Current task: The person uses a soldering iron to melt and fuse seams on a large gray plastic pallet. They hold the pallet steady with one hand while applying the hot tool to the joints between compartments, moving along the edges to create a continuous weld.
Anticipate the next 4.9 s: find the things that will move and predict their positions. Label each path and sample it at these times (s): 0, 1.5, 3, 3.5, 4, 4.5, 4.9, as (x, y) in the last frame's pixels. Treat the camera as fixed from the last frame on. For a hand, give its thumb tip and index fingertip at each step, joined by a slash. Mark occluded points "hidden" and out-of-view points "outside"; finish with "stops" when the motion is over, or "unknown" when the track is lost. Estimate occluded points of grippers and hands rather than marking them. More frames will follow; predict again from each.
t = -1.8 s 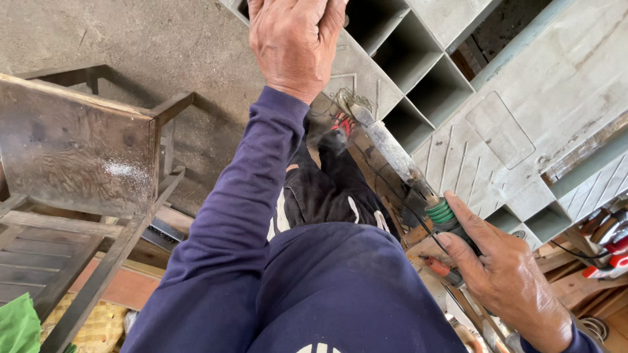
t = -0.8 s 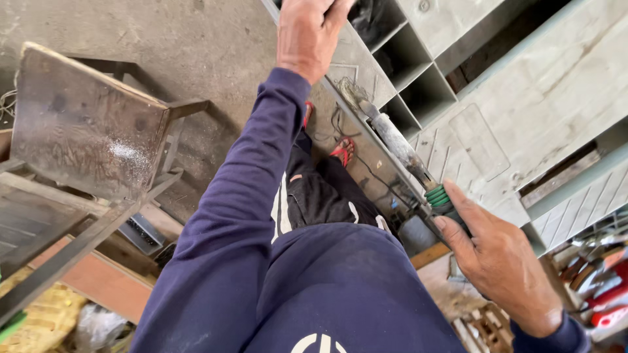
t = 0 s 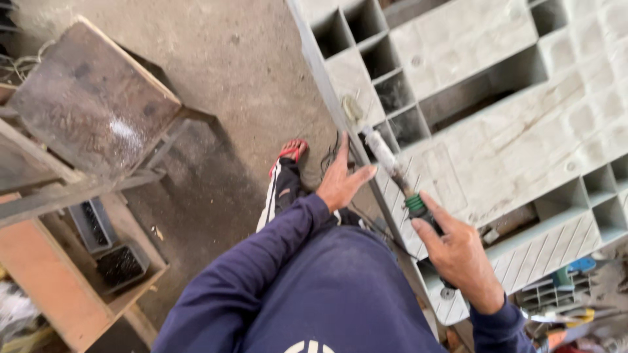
soldering iron with green collar: (405, 188) (382, 196) (355, 188) (371, 185) (372, 213) (377, 211) (377, 205)
left hand: (375, 168)/(342, 129) (321, 101)/(317, 79) (356, 56)/(359, 38) (355, 56)/(358, 37) (369, 73)/(368, 53) (373, 82)/(369, 63) (373, 81)/(370, 63)
right hand: (415, 222)/(423, 190) (388, 234)/(399, 208) (348, 220)/(371, 197) (364, 218)/(389, 193) (363, 247)/(388, 228) (369, 244)/(392, 224) (369, 238)/(391, 217)

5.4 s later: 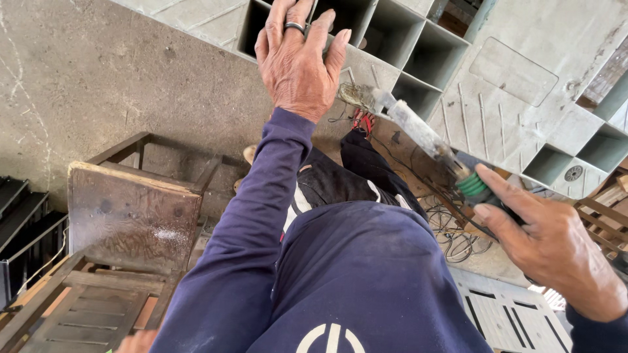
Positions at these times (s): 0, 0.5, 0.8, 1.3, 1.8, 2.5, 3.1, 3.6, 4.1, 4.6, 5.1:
soldering iron with green collar: (455, 169) (447, 172) (449, 159) (426, 174) (460, 174) (529, 213) outside outside outside outside outside
large gray plastic pallet: (505, 59) (505, 59) (505, 59) (505, 59) (505, 59) (505, 59) (505, 59) (505, 59) outside outside outside
left hand: (348, 33)/(329, 12) (347, 32)/(329, 14) (347, 30)/(330, 13) (337, 29)/(328, 16) (332, 31)/(325, 5) (428, 217)/(420, 210) outside outside/(566, 91) outside/(568, 119) (617, 147)/(590, 105) outside/(588, 78)
right hand: (477, 217)/(483, 174) (466, 212)/(470, 172) (472, 200)/(472, 156) (448, 212)/(447, 171) (444, 210)/(456, 182) (488, 232)/(504, 218) outside outside outside outside outside

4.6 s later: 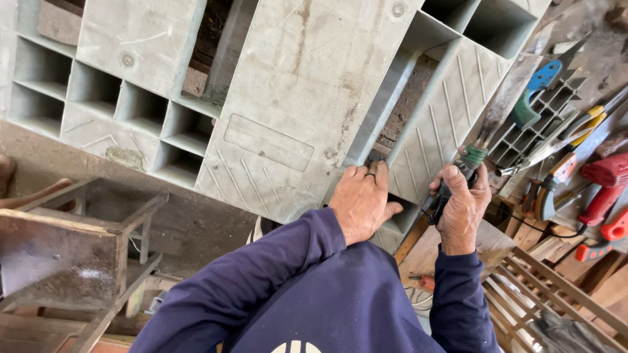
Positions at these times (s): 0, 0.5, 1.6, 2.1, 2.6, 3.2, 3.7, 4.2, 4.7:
soldering iron with green collar: (482, 141) (478, 137) (413, 133) (408, 120) (609, 131) outside (604, 104) (605, 99) (605, 99)
large gray plastic pallet: (275, 83) (267, 69) outside outside outside stops
thin dark metal blade tool: hidden hidden outside outside outside outside outside outside (557, 35)
left hand: (402, 205)/(379, 166) (425, 130)/(397, 139) (398, 144)/(369, 154) (390, 132)/(361, 131) (509, 135)/(513, 112) outside outside outside outside
right hand: (452, 166)/(461, 150) (447, 163)/(456, 147) (410, 165)/(411, 145) (401, 149)/(407, 131) (589, 146)/(610, 135) (613, 99)/outside (592, 113)/(627, 103) outside (560, 26)/outside

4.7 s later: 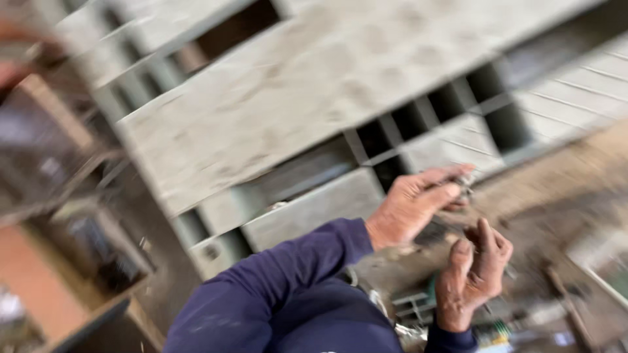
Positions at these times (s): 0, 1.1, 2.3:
small gray rag: (461, 188) (115, 60) (125, 42)
thin dark metal blade tool: (473, 245) (198, 134) (214, 117)
left hand: (458, 185)/(475, 167) (121, 70)/(115, 58) (126, 48)/(131, 54)
right hand: (463, 241)/(483, 222) (169, 133)/(153, 118) (188, 121)/(178, 110)

